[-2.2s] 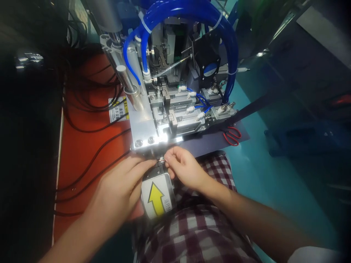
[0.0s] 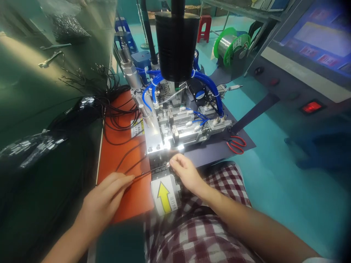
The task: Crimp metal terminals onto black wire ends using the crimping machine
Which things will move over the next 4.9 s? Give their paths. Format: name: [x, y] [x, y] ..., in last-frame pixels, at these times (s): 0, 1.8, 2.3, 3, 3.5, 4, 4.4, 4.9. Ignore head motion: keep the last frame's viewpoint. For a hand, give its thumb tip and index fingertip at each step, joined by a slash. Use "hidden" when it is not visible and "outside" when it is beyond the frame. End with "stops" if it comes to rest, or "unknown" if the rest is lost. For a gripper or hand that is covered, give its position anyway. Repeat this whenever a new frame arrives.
black cable with stripped ends: [137, 178] [112, 162] hidden hidden hidden hidden hidden hidden
black cable with stripped ends: hidden hidden [27, 249] [129, 201] [138, 211] [100, 213] [105, 209] [105, 210]
left hand: [127, 186]/[134, 182] [129, 185]/[124, 172] outside [115, 198]/[122, 202] [142, 211]/[145, 183] [161, 181]/[164, 181] [164, 178]/[169, 176] [165, 179]/[167, 176]

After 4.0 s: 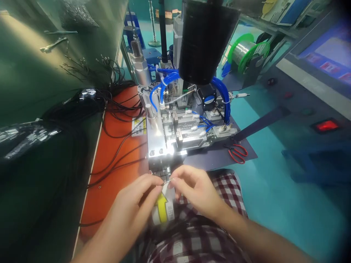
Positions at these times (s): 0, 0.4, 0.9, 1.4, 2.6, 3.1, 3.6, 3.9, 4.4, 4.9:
black cable with stripped ends: [90, 224] [97, 219] [96, 220] [99, 218] [96, 218] [94, 215] [96, 214] [94, 216] [93, 220] [95, 219]
left hand: [161, 189]/[164, 188] [165, 186]/[170, 183] [166, 187]/[167, 183] [165, 186]/[163, 191] [162, 180]/[162, 190] [160, 178]/[154, 193] [162, 178]/[155, 193] [162, 181]/[157, 195] [164, 184]/[161, 192] [163, 184]/[160, 188]
right hand: [170, 181]/[172, 185] [168, 181]/[171, 183] [165, 188]/[169, 193] [165, 192]/[170, 199] [165, 187]/[170, 195] [168, 178]/[169, 183] [162, 180]/[164, 182] [162, 181]/[166, 184] [165, 177]/[166, 181] [159, 185]/[165, 186]

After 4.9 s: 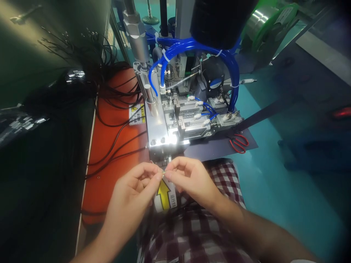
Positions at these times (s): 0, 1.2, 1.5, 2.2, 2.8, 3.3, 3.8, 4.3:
left hand: [165, 174]/[161, 178] [164, 174]/[161, 180] [162, 173]/[160, 183] [166, 177]/[164, 187] [163, 174]/[162, 185] [169, 177]/[165, 191] stops
right hand: [162, 175]/[168, 176] [165, 177]/[167, 178] [164, 178]/[168, 179] [168, 181]/[173, 181] [168, 186]/[173, 186] [171, 184]/[176, 187] [171, 181]/[175, 182] [170, 182]/[176, 189]

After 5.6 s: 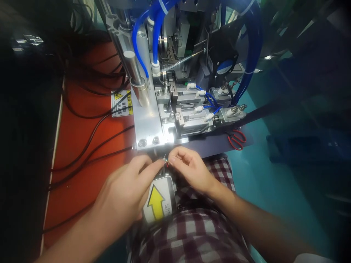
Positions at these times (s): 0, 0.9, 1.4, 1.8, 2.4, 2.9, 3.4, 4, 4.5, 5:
black cable with stripped ends: [69, 219] [72, 217] [70, 217] [71, 217] [68, 221] [69, 219] [65, 222] [64, 224] [57, 227] [55, 229]
right hand: [168, 158]/[173, 166] [168, 158]/[173, 165] [169, 158]/[172, 166] [166, 159]/[172, 166] [168, 167]/[170, 172] [169, 160]/[172, 166] [166, 156]/[167, 163] stops

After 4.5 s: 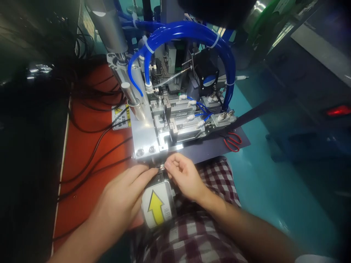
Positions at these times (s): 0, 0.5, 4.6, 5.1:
black cable with stripped ends: hidden hidden [101, 218] [83, 216]
left hand: [141, 183]/[155, 173] [140, 182]/[154, 171] [84, 223]/[87, 230] [165, 207]/[160, 205]

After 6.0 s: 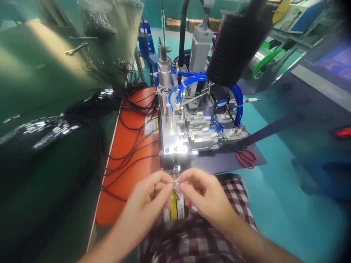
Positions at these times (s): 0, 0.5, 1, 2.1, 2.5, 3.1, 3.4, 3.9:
black cable with stripped ends: [115, 196] [121, 191] [124, 191] [123, 184] [122, 186] stops
left hand: [176, 182]/[174, 192] [174, 182]/[173, 178] [174, 181]/[174, 175] [173, 181]/[171, 181] [173, 182]/[171, 187] [177, 191]/[173, 197] [175, 184]/[171, 193] [177, 189]/[170, 195]

